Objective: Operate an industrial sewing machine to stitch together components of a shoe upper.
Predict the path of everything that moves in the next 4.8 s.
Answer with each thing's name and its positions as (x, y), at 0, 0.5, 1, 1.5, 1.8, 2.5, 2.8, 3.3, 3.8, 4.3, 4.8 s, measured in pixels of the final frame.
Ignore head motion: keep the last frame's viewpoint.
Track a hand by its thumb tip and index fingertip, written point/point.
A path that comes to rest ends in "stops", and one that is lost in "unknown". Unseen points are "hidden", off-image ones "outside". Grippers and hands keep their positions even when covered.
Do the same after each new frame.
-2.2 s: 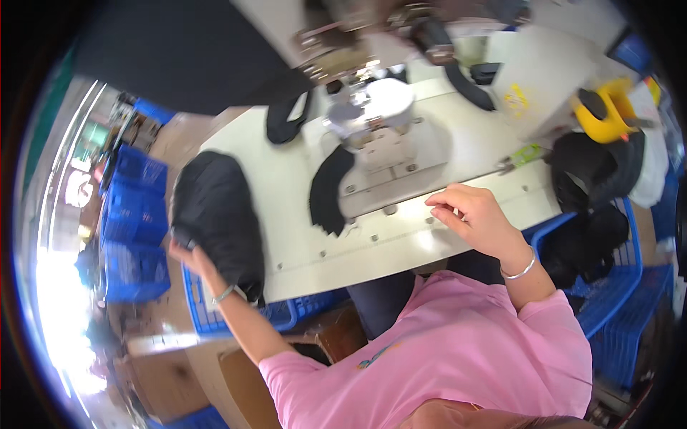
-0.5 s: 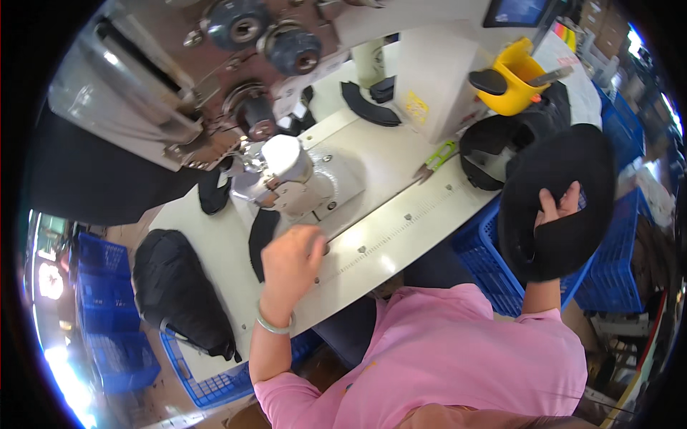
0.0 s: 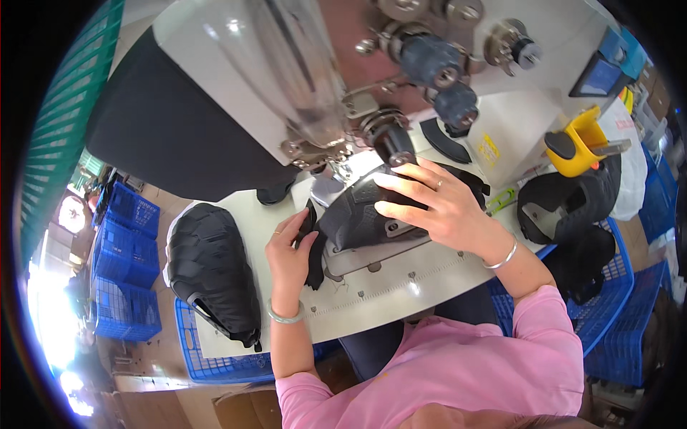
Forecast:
black shoe upper: (395, 206) (381, 212) (385, 209) (388, 211) (387, 206) (389, 208) (388, 203) (390, 184) (399, 189) (399, 190) (393, 185)
curved black toe cap strip: (312, 245) (311, 260) (327, 244) (327, 236) (331, 235) (331, 242) (330, 242) (333, 233) (330, 238) (336, 238) (343, 237)
left hand: (313, 236)/(304, 210) (330, 232)/(319, 202) (352, 227)/(344, 206) (351, 216)/(344, 196) (352, 217)/(346, 198) (337, 227)/(344, 204) (342, 229)/(345, 205) (341, 219)/(343, 196) (338, 216)/(338, 199) (342, 214)/(340, 198) (330, 230)/(336, 196)
right hand: (403, 216)/(384, 205) (415, 215)/(382, 207) (421, 214)/(383, 209) (427, 212)/(384, 203) (431, 208)/(379, 201) (421, 208)/(376, 198) (417, 203)/(375, 196) (413, 191)/(376, 173) (377, 222)/(368, 182) (378, 218)/(367, 180) (385, 201)/(385, 183)

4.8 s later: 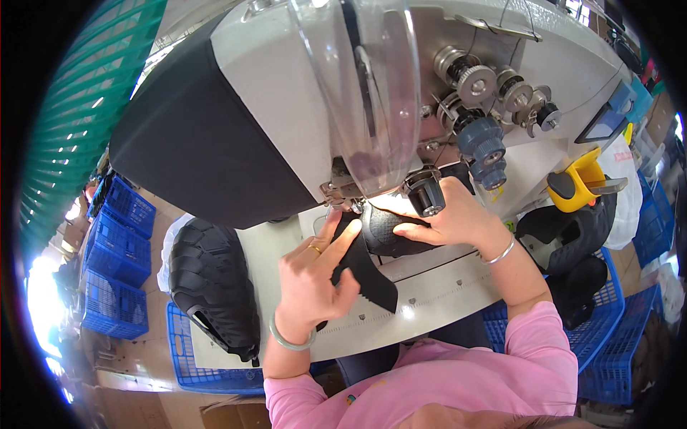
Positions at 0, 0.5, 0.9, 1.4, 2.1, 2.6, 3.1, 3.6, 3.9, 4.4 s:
curved black toe cap strip: (360, 265) (374, 261) (384, 255) (371, 229) (384, 250) (382, 243) (379, 242) (376, 240) (367, 220) (373, 237)
left hand: (342, 255)/(352, 224) (341, 262)/(358, 233) (346, 257)/(363, 230) (341, 240)/(345, 222) (349, 246)/(360, 231) (349, 240)/(357, 222) (350, 247)/(355, 228) (350, 244)/(357, 226) (349, 238)/(348, 220) (351, 247)/(362, 226)
right hand: (396, 231)/(398, 212) (401, 224)/(401, 203) (397, 243)/(380, 223) (413, 254)/(385, 240) (411, 246)/(390, 236) (400, 238)/(386, 226) (398, 235)/(388, 222) (395, 245)/(383, 227) (395, 251)/(381, 234) (392, 257)/(378, 239)

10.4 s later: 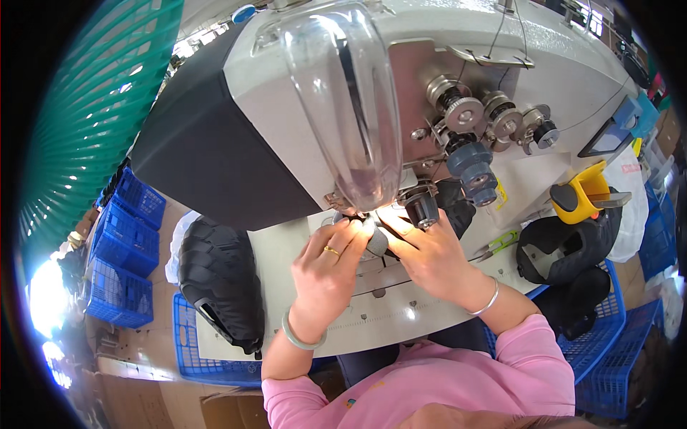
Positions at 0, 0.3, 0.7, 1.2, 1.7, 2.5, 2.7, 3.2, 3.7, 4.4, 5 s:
black shoe upper: (423, 220) (422, 220) (422, 223) (424, 222) (419, 223) (428, 227) (426, 223) (427, 224) (422, 220) (417, 210) (406, 199)
curved black toe cap strip: (372, 236) (371, 234) (368, 229) (370, 228) (365, 220) (367, 217) (367, 211) (368, 212) (371, 210) (367, 214) (353, 213)
left hand: (352, 248)/(364, 234) (351, 246)/(365, 229) (351, 246)/(359, 228) (351, 246)/(364, 228) (353, 244)/(357, 229) (350, 237)/(357, 225) (352, 231)/(355, 219) (351, 232)/(355, 221) (357, 230)/(360, 222) (357, 231)/(361, 223) (332, 201)/(334, 201)
right hand: (402, 251)/(382, 234) (398, 251)/(385, 231) (398, 259)/(384, 235) (384, 259)/(380, 236) (402, 243)/(389, 214) (388, 247)/(382, 212) (385, 245)/(382, 211) (383, 237)/(382, 205) (388, 216)/(399, 211) (386, 204)/(391, 201) (404, 233)/(392, 210)

